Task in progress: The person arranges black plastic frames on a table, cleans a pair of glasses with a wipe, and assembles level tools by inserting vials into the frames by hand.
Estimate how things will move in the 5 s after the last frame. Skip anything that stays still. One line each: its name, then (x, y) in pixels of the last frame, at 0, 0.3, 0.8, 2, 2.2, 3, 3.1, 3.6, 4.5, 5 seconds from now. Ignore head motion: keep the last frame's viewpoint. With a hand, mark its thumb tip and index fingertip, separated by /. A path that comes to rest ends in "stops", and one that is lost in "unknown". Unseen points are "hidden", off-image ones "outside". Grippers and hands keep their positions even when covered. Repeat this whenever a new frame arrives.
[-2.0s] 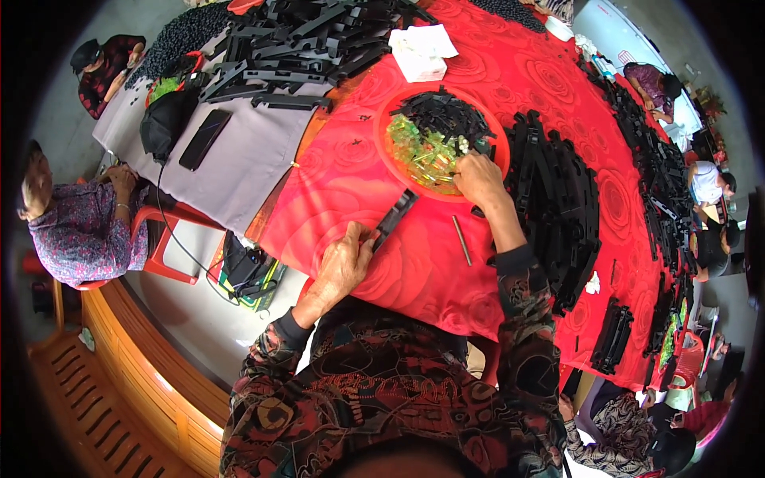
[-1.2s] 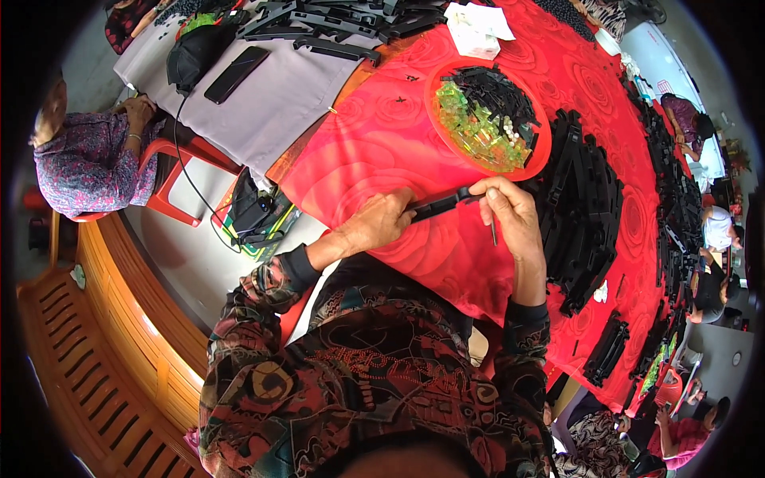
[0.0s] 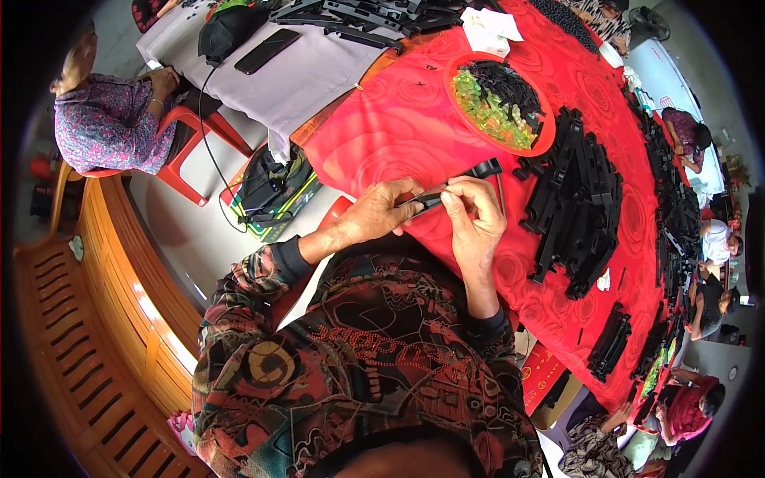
black plastic level frame: (445, 191) (441, 197) (435, 198) (430, 203) (429, 203) (442, 204) (444, 204) (465, 228) (482, 238) (457, 212)
left hand: (422, 209)/(419, 202) (412, 208)/(417, 199) (412, 209)/(418, 207) (411, 213)/(416, 214) (413, 212)/(417, 215) (431, 208)/(422, 220) (432, 210)/(421, 221) (449, 234)/(439, 229) (464, 242)/(457, 233) (447, 214)/(444, 222)
right hand: (449, 193)/(454, 189) (448, 195)/(454, 194) (447, 194)/(450, 187) (438, 197)/(442, 191) (436, 197)/(440, 191) (452, 197)/(453, 193) (452, 198)/(454, 193) (539, 213)/(529, 185) (559, 252)/(542, 214) (513, 198)/(495, 181)

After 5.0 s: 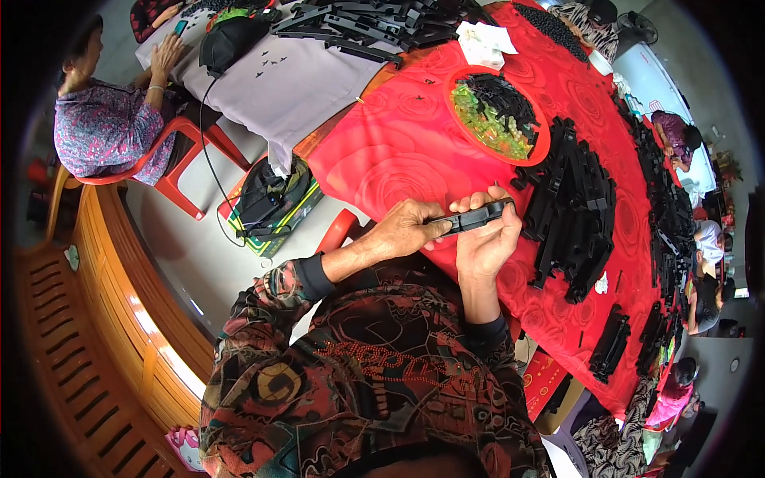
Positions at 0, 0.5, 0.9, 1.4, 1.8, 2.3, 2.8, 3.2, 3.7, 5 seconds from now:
black plastic level frame: (460, 222) (457, 225) (459, 232) (451, 227) (453, 222) (458, 219) (462, 216) (467, 213) (466, 218) (475, 208)
left hand: (449, 225)/(446, 232) (447, 227)/(441, 239) (454, 234)/(449, 243) (437, 232)/(429, 235) (440, 228)/(432, 229) (443, 225)/(437, 226) (442, 231)/(437, 232) (454, 224)/(443, 225) (455, 220)/(443, 220) (473, 206)/(458, 217)
right hand: (514, 207)/(496, 191) (495, 208)/(489, 197) (495, 214)/(495, 204) (493, 203)/(494, 196) (463, 208)/(489, 195) (452, 218)/(471, 206) (462, 217)/(477, 201) (467, 211)/(480, 203) (477, 210)/(487, 198) (484, 205)/(490, 204)

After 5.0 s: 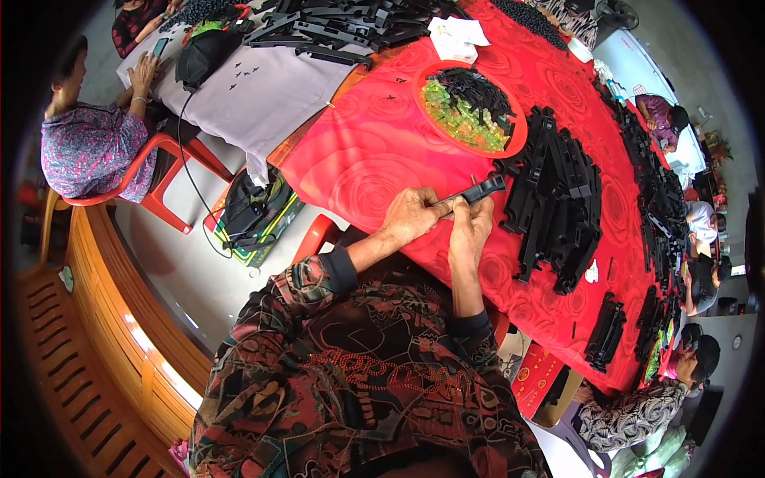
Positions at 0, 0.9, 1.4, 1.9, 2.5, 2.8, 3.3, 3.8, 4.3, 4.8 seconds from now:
black plastic level frame: (452, 204) (447, 205) (449, 212) (443, 208) (426, 205) (398, 212) stops
thin metal rod tool: (468, 205) (468, 205) (468, 205) (468, 205) (468, 205) (474, 195) (452, 196) (399, 208) (393, 204) (395, 202)
left hand: (450, 202)/(436, 215) (446, 203)/(442, 219) (449, 208)/(445, 224) (441, 211)/(443, 223) (423, 208)/(419, 212) (397, 216)/(390, 205) (387, 232)/(393, 211) (380, 224)/(388, 211) (381, 224)/(380, 213) (380, 224)/(395, 208)
right hand: (461, 200)/(466, 199) (459, 216)/(461, 204) (447, 218)/(459, 209) (460, 219)/(465, 204) (493, 200)/(498, 194) (474, 198)/(485, 195) (481, 211)/(483, 213) (434, 220)/(438, 213) (435, 215)/(439, 211) (435, 212)/(440, 210)

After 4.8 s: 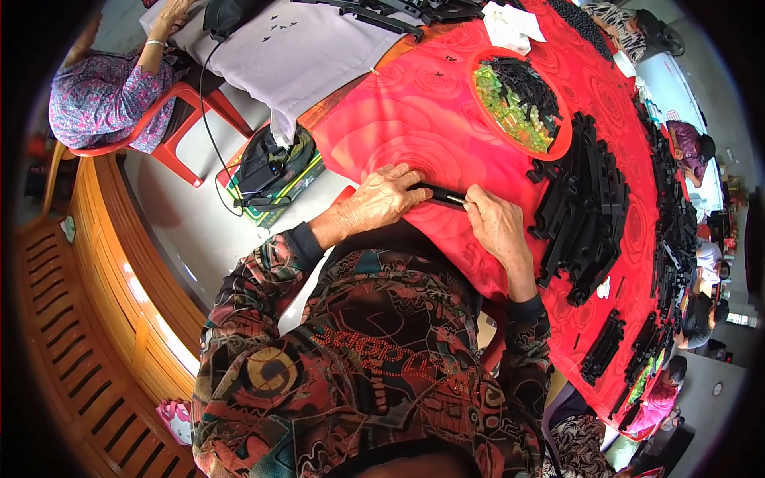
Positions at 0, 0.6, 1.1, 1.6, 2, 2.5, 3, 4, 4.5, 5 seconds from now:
black plastic level frame: (430, 192) (434, 193) (433, 193) (432, 192) (458, 216) (492, 183) (487, 187) (491, 215) (489, 214) (477, 211)
thin metal rod tool: (461, 201) (464, 207) (466, 204) (467, 207) (495, 212) (530, 215) (571, 219) (552, 200) (552, 201) (534, 199)
left hand: (411, 205)/(429, 192) (412, 202)/(426, 192) (411, 202)/(424, 192) (414, 201)/(420, 192) (433, 213)/(436, 206) (473, 186)/(462, 156) (473, 196)/(477, 191) (488, 217)/(466, 220) (490, 214)/(470, 222) (466, 214)/(454, 219)
right hand: (470, 203)/(476, 202) (467, 200)/(471, 198) (467, 200)/(471, 197) (470, 201)/(477, 199) (478, 213)/(484, 213) (482, 199)/(491, 198) (526, 203)/(543, 181) (549, 187)/(541, 173) (537, 191)/(538, 179) (518, 198)/(525, 182)

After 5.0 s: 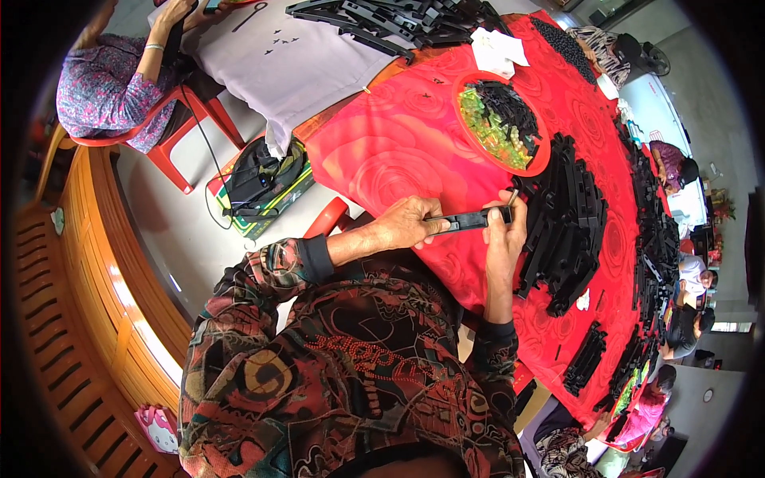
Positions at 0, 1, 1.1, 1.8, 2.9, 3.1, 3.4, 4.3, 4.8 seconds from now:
black plastic level frame: (458, 222) (405, 225) (405, 225) (402, 225) (400, 221) (401, 227) (367, 219) (329, 103) (318, 68)
thin metal rod tool: (509, 202) hidden hidden hidden hidden hidden (471, 225) (446, 243) (449, 233)
left hand: (448, 224)/(436, 230) (397, 231)/(383, 238) (397, 231)/(383, 237) (398, 231)/(384, 234) (397, 226)/(384, 231) (398, 228)/(387, 235) (372, 219)/(361, 216) unknown
right hand: (497, 209)/(504, 194) (421, 227)/(427, 216) (421, 226)/(427, 217) (419, 222)/(418, 210) (418, 215)/(417, 205) (417, 219)/(417, 206) (460, 230)/(473, 223) (438, 245)/(447, 242) (441, 237)/(448, 234)

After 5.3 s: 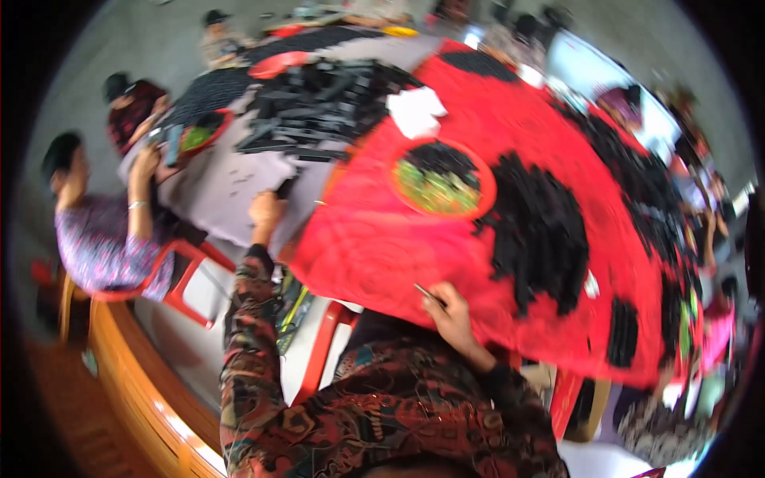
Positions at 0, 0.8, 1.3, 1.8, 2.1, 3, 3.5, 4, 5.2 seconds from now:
thin metal rod tool: (432, 296) (576, 280) (586, 297) (583, 307) stops
black plastic level frame: hidden (570, 283) (570, 283) (575, 280) (578, 284) (458, 276) (425, 279) (419, 274) (413, 293)
left hand: (285, 203)/(272, 200) (273, 201)/(257, 186) (330, 211)/(324, 196) (429, 285)/(429, 280) (434, 301)/(435, 296) (416, 282)/(403, 246) (395, 282)/(396, 262) (397, 283)/(395, 261) (390, 302)/(396, 283)
right hand: (424, 300)/(430, 298) (572, 288)/(575, 285) (582, 303)/(587, 298) (565, 290)/(577, 293) (567, 292)/(576, 298) (487, 291)/(486, 286) (461, 278)/(458, 276) (454, 195)/(453, 193) (449, 292)/(447, 282)

